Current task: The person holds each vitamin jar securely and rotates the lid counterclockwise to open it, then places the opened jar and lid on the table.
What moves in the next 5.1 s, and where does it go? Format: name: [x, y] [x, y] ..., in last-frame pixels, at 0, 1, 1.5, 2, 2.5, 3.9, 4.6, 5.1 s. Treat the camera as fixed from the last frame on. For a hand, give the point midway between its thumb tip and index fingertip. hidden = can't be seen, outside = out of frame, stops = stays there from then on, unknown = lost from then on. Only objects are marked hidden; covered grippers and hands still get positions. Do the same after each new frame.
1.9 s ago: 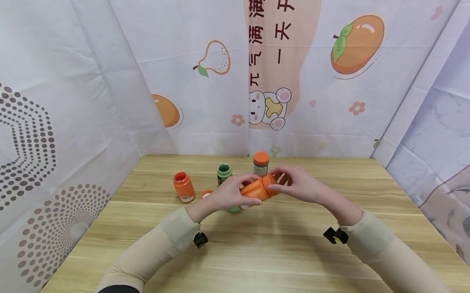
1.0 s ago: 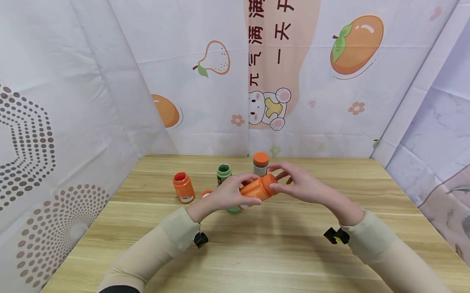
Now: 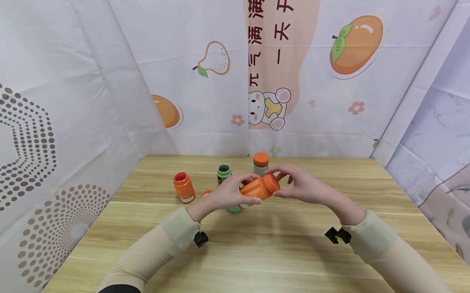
orange vitamin jar: [254, 191] [254, 191] [254, 191] [254, 190] [259, 189] [285, 180] [296, 182] [299, 185]
orange lid of the orange jar: [271, 183] [271, 183] [272, 182] [278, 180] [292, 179] [320, 181] [323, 186] [328, 191]
left hand: [261, 192] [262, 193] [260, 192] [259, 191] [263, 189] [289, 180] [299, 180] [302, 182]
right hand: [269, 186] [267, 185] [269, 185] [274, 182] [289, 181] [318, 184] [323, 188] [328, 193]

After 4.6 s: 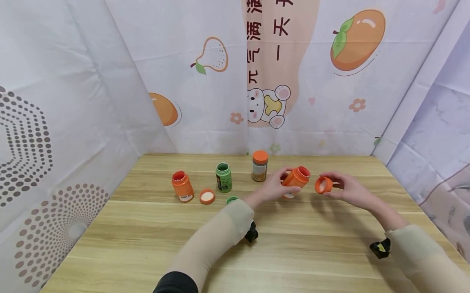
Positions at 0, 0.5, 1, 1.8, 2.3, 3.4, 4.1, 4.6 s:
orange lid of the orange jar: [323, 186] [327, 191] [324, 195] [320, 199] stops
left hand: [299, 179] [302, 181] [302, 183] [302, 183] [302, 183] [287, 178] [267, 168] [254, 161]
right hand: [322, 187] [328, 192] [325, 197] [320, 201] [320, 203] [322, 192] [318, 181] [310, 175]

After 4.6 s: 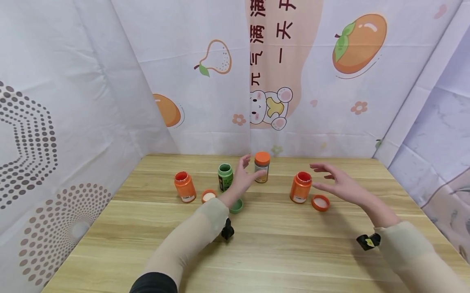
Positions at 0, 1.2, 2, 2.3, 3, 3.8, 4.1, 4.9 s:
gray jar with white label: [261, 171] [261, 171] [262, 171] [263, 169] [253, 175] [245, 183] [245, 186] [247, 189]
orange lid of the gray jar: [262, 158] [262, 158] [263, 156] [264, 153] [260, 159] [256, 170] [258, 175] [260, 178]
left hand: [256, 162] [260, 166] [263, 165] [264, 163] [255, 170] [248, 181] [249, 185] [250, 189]
right hand: [312, 176] [289, 166] [280, 161] [282, 156] [273, 158] [256, 170] [254, 176] [256, 180]

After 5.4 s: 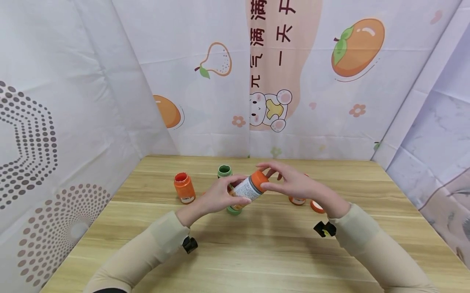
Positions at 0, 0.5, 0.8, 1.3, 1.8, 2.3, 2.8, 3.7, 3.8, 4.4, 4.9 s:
right hand: [257, 178] [257, 183] [258, 183] [259, 184] [259, 177] [258, 185] [259, 187] [258, 184] [258, 186] [259, 187] [259, 182]

